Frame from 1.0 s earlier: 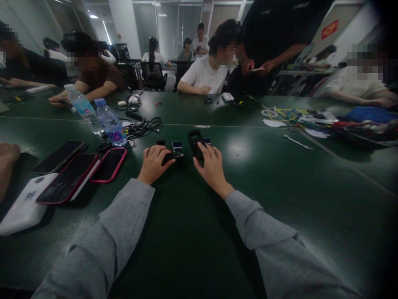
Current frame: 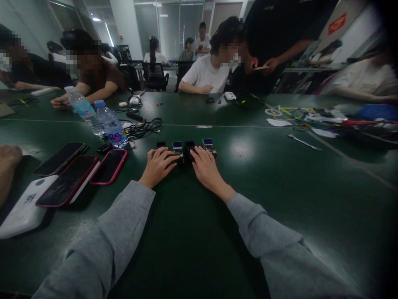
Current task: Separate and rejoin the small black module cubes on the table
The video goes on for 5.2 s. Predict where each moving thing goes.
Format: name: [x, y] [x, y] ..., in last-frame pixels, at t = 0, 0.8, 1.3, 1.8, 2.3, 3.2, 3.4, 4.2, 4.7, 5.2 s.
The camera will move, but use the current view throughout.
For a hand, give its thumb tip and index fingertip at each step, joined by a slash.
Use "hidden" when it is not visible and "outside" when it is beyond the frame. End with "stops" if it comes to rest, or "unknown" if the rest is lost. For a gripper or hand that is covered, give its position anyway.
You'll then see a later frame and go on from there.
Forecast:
left hand: [174, 164]/[179, 156] [171, 163]/[169, 150] [174, 165]/[173, 151] [174, 164]/[174, 151] [173, 162]/[173, 151] [164, 156]/[163, 151] [164, 155]/[163, 151] [173, 163]/[176, 158] [167, 157]/[171, 153] [173, 164]/[182, 156]
right hand: [195, 163]/[191, 152] [204, 154]/[201, 145] [200, 157]/[198, 149] [194, 162]/[190, 149] [194, 161]/[190, 149] [210, 160]/[206, 152] [208, 160]/[205, 152] [198, 166]/[192, 157] [209, 159]/[206, 148] [198, 167]/[191, 154]

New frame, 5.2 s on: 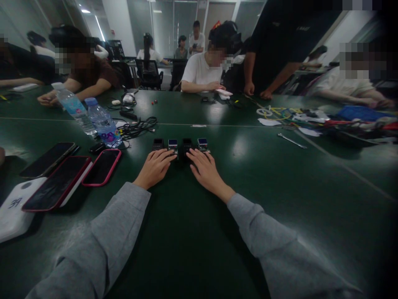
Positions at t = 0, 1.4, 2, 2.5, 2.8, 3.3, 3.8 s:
left hand: [168, 164]/[177, 156] [161, 156]/[167, 151] [161, 155]/[166, 150] [159, 155]/[165, 150] [154, 151]/[158, 148] [145, 149]/[141, 153] [147, 148]/[139, 159]
right hand: [193, 166]/[186, 154] [202, 160]/[199, 147] [195, 164]/[190, 153] [194, 164]/[190, 153] [198, 159]/[197, 148] [201, 159]/[200, 152] [210, 153]/[210, 148]

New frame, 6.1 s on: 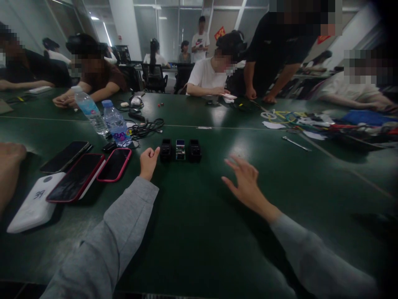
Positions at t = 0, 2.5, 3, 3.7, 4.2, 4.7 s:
circuit board with small screen: [180, 150] [180, 150] [180, 150] [180, 150] [180, 150] [190, 154]
black plastic module casing: [195, 150] hidden hidden [233, 168] [210, 147] [211, 148]
left hand: [159, 148]/[151, 158] [160, 149]/[151, 158] [160, 149]/[151, 158] [161, 150]/[152, 158] [162, 150]/[154, 158] [163, 152]/[160, 146]

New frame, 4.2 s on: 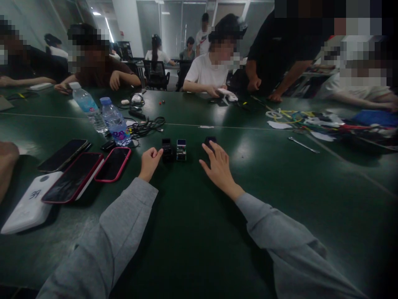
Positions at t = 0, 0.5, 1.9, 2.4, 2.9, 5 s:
black plastic module casing: [167, 150] [166, 152] [170, 154] [171, 155] [179, 161] hidden
circuit board with small screen: [181, 149] [191, 154] [246, 184] hidden hidden hidden
left hand: [161, 150]/[153, 158] [163, 152]/[160, 145] [168, 157]/[165, 143] [169, 157]/[165, 144] [168, 154]/[168, 148] [168, 154]/[170, 152]
right hand: [201, 161]/[202, 145] [189, 164]/[192, 153] [251, 196]/[253, 175] unknown

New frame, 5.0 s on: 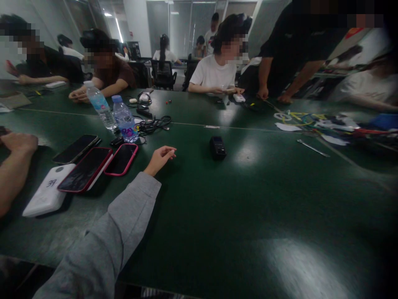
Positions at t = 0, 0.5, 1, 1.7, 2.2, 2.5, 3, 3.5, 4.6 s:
black plastic module casing: hidden hidden [291, 214] [189, 151] [188, 150] [188, 150] [186, 149] [184, 150] [170, 139]
left hand: [175, 151]/[176, 150] [175, 151]/[176, 151] [175, 152]/[176, 151] [181, 158]/[180, 147] [184, 163]/[185, 157] [184, 162]/[184, 157] [184, 162]/[184, 157] [185, 163]/[184, 159] [175, 151]/[171, 149]

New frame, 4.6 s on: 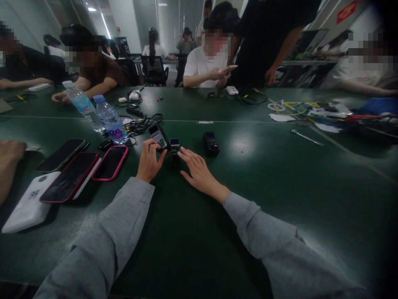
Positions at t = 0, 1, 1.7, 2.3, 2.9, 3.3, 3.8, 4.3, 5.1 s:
black plastic module casing: [159, 139] [168, 148] stops
black plastic module casing: [211, 144] [211, 144] [211, 144] [211, 144] [210, 144] [210, 147] [194, 146] [190, 150] [189, 149]
left hand: [165, 151]/[161, 149] [165, 159]/[167, 155] [167, 158]/[169, 153] [171, 160]/[170, 152] stops
right hand: [185, 171]/[179, 153] [184, 171]/[177, 155] [183, 170]/[178, 154] [182, 172]/[176, 155] [208, 152]/[210, 138] [207, 155]/[208, 142] [190, 157]/[192, 142] [189, 163]/[192, 146] [189, 162]/[190, 147]

